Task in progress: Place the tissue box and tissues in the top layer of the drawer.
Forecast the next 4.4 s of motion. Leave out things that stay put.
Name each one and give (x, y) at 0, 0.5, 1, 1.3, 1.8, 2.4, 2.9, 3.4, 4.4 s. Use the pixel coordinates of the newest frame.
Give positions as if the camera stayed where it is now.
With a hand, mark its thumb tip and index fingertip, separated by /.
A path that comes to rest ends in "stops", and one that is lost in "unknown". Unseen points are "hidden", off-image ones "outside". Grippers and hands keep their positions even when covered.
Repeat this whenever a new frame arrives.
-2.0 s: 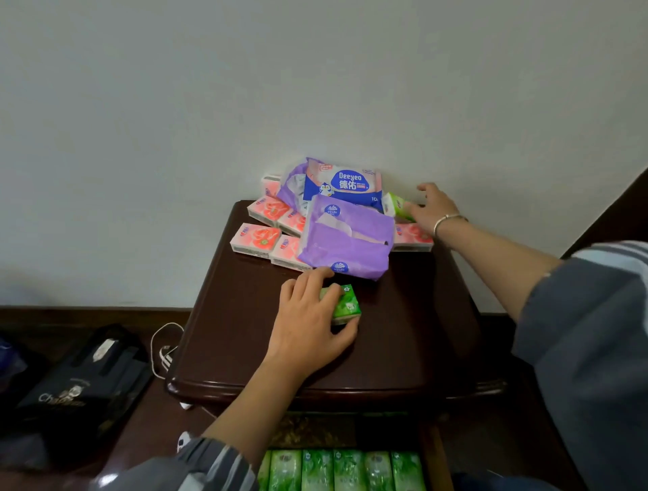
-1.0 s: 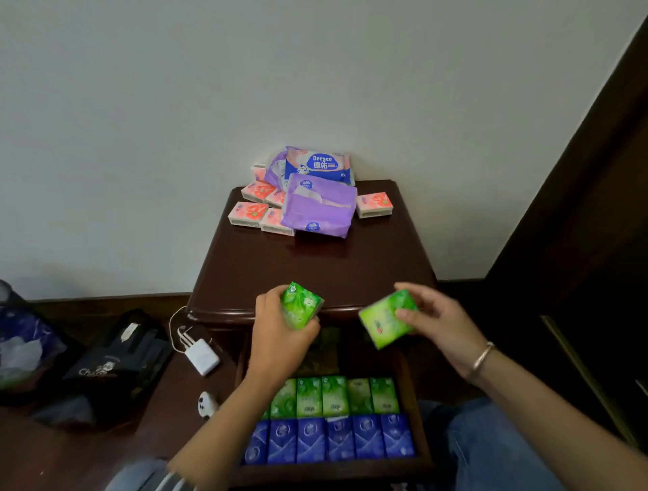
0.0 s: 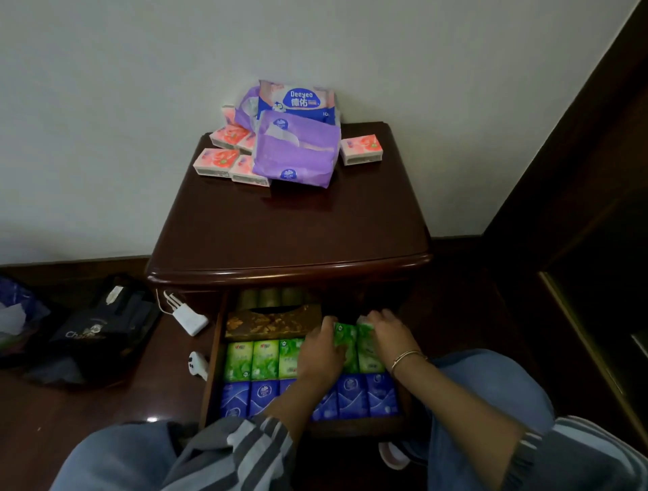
purple soft tissue pack: (296, 149) (296, 149) (296, 149) (296, 149) (296, 149) (296, 149) (296, 149) (296, 149) (288, 206)
left hand: (345, 345)/(335, 320) (349, 349)/(336, 320) (347, 355)/(345, 322) (350, 364)/(348, 329) (337, 368)/(333, 333) (351, 377)/(345, 339) (339, 377)/(339, 338) (237, 230)/(223, 176) (264, 237)/(285, 204)
right hand: (376, 331)/(369, 321) (374, 329)/(364, 319) (365, 341)/(363, 325) (371, 350)/(365, 320) (377, 356)/(366, 324) (376, 360)/(364, 325) (363, 369)/(354, 337) (379, 192)/(399, 160) (365, 203)/(381, 179)

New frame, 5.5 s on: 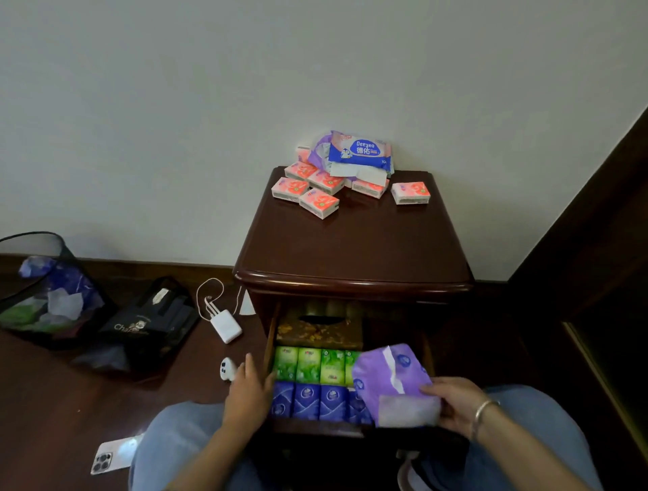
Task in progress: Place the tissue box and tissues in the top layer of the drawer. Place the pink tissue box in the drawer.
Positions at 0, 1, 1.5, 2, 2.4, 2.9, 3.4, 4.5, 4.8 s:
purple soft tissue pack: (393, 385) (390, 339) (386, 332) (386, 332) hidden hidden hidden hidden hidden
wooden top drawer: hidden hidden hidden (361, 312) (356, 324) (352, 326) (351, 358) (352, 349) (352, 349)
left hand: (272, 373)/(247, 352) (281, 379)/(265, 357) (281, 380)/(262, 357) (273, 311)/(264, 283) (240, 353)/(248, 333) (329, 358)/(318, 331) (317, 393)/(296, 432) (284, 236)/(280, 221) (285, 206)/(289, 171)
right hand: (421, 396)/(417, 390) (405, 340)/(415, 335) (393, 352)/(403, 338) (434, 325)/(438, 308) (470, 376)/(465, 348) (412, 359)/(433, 338) (432, 398)/(452, 437) (391, 243)/(406, 227) (390, 244)/(405, 226)

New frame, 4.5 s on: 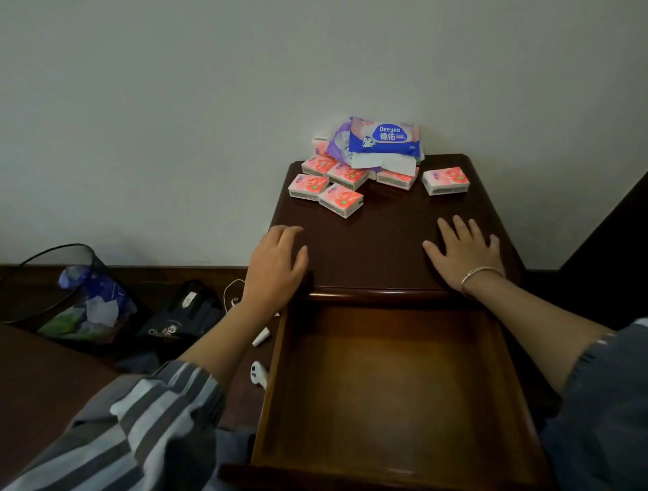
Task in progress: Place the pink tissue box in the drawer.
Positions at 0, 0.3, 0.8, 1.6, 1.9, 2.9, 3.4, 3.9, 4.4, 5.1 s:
pink pocket tissue pack: (309, 186) (309, 186) (319, 176) (305, 210) (287, 207) (265, 206) (277, 204) (290, 205) (295, 209) (320, 348)
pink pocket tissue pack: (319, 165) (319, 165) (319, 165) (319, 165) (311, 165) (297, 189) (359, 239) (359, 239) (342, 241) (414, 396)
pink pocket tissue pack: (347, 175) (347, 175) (347, 175) (347, 175) (347, 175) (347, 175) (347, 175) (339, 184) (344, 226) (417, 375)
left hand: (303, 242)/(298, 225) (303, 205)/(306, 167) (328, 188)/(311, 164) (312, 223)/(285, 208) (299, 214)/(270, 207) (281, 204)/(250, 204) (292, 204)/(262, 198) (300, 208)/(272, 198) (307, 220)/(281, 204) (340, 364)/(310, 354)
right hand: (425, 241)/(442, 221) (424, 242)/(441, 219) (426, 242)/(443, 218) (390, 210)/(381, 193) (310, 185)/(305, 160) (296, 207)/(289, 187) (367, 198)/(343, 204) (337, 199)/(335, 178) (333, 244)/(344, 220) (400, 396)/(401, 357)

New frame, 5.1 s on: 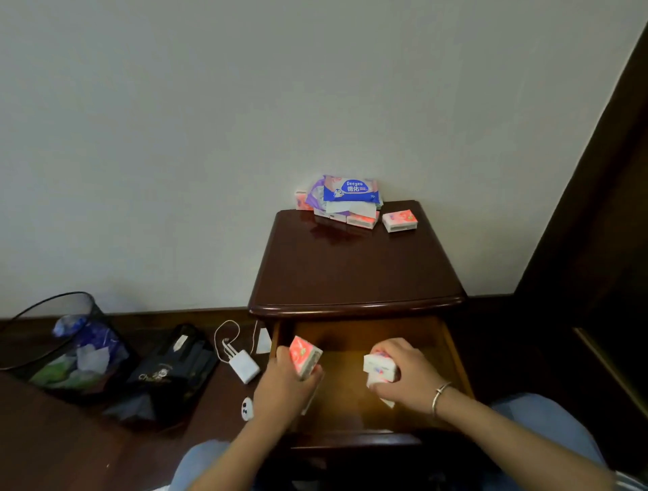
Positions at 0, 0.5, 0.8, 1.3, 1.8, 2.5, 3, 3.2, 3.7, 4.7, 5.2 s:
pink pocket tissue pack: (305, 355) (283, 351) (308, 353) (302, 367) (294, 373) stops
pink pocket tissue pack: (381, 385) (383, 404) (385, 403) (384, 404) (377, 397) (338, 410) (326, 413) stops
pink pocket tissue pack: (381, 365) (384, 390) (386, 390) (385, 391) (378, 378) (356, 372) (348, 383) (330, 360) (324, 373) stops
left hand: (322, 366)/(297, 361) (296, 361)/(275, 362) (329, 351)/(286, 340) (310, 390)/(314, 359) (276, 370)/(276, 355) (272, 372)/(269, 359) (273, 370)/(268, 358) (273, 371)/(268, 358) (275, 372)/(272, 361) (272, 372)/(272, 363) (261, 338)/(260, 332)
right hand: (369, 385)/(370, 355) (374, 402)/(374, 370) (375, 402)/(376, 369) (376, 405)/(376, 372) (364, 399)/(366, 368) (347, 381)/(348, 360) (336, 406)/(340, 371) (319, 380)/(319, 349) (323, 372)/(322, 350) (317, 340)/(318, 361) (405, 285)/(393, 285)

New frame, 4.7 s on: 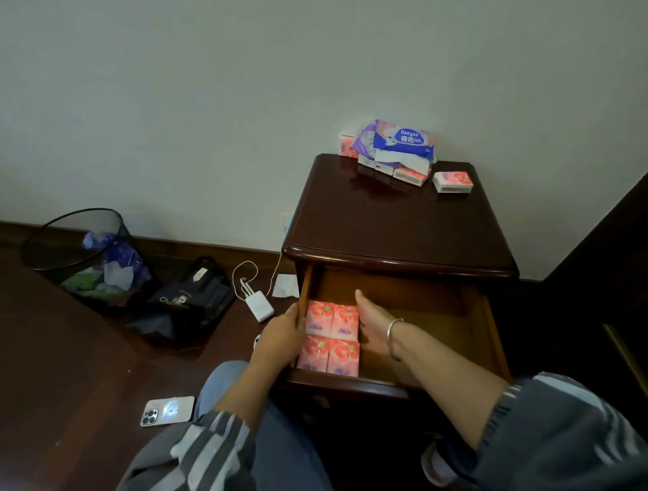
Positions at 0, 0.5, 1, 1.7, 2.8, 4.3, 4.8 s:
pink pocket tissue pack: (453, 182) (453, 182) (451, 181) (449, 184) (413, 214) (346, 197) (343, 199)
pink pocket tissue pack: (347, 146) (347, 146) (347, 146) (346, 144) (395, 234) (349, 217) (350, 217)
left hand: (305, 312)/(303, 304) (299, 277)/(297, 271) (331, 186)/(328, 165) (346, 149)/(340, 139) (412, 202)/(418, 225) (339, 190)/(351, 195) (338, 190)/(352, 197)
right hand: (353, 289)/(347, 310) (464, 247)/(448, 246) (439, 187)/(465, 165) (433, 193)/(454, 171) (407, 228)/(414, 186) (386, 152)/(398, 140) (411, 130)/(410, 120)

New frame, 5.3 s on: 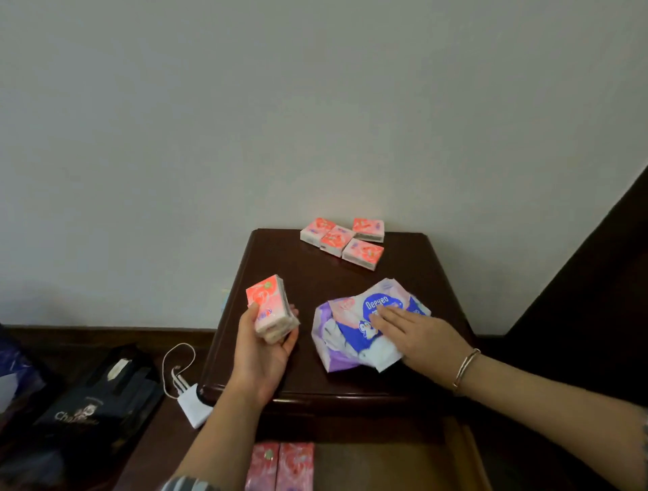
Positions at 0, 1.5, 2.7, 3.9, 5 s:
pink pocket tissue pack: (270, 305) (276, 300) outside outside outside
pink pocket tissue pack: (281, 329) (284, 325) outside outside outside
pair of pink pocket tissue packs: (350, 247) (340, 227) outside outside outside
left hand: (261, 301)/(283, 297) (265, 297)/(288, 293) outside/(276, 478) outside/(303, 488) outside/(341, 482)
right hand: (398, 351)/(379, 320) (325, 243)/(350, 218) outside outside/(453, 482) outside/(450, 483)

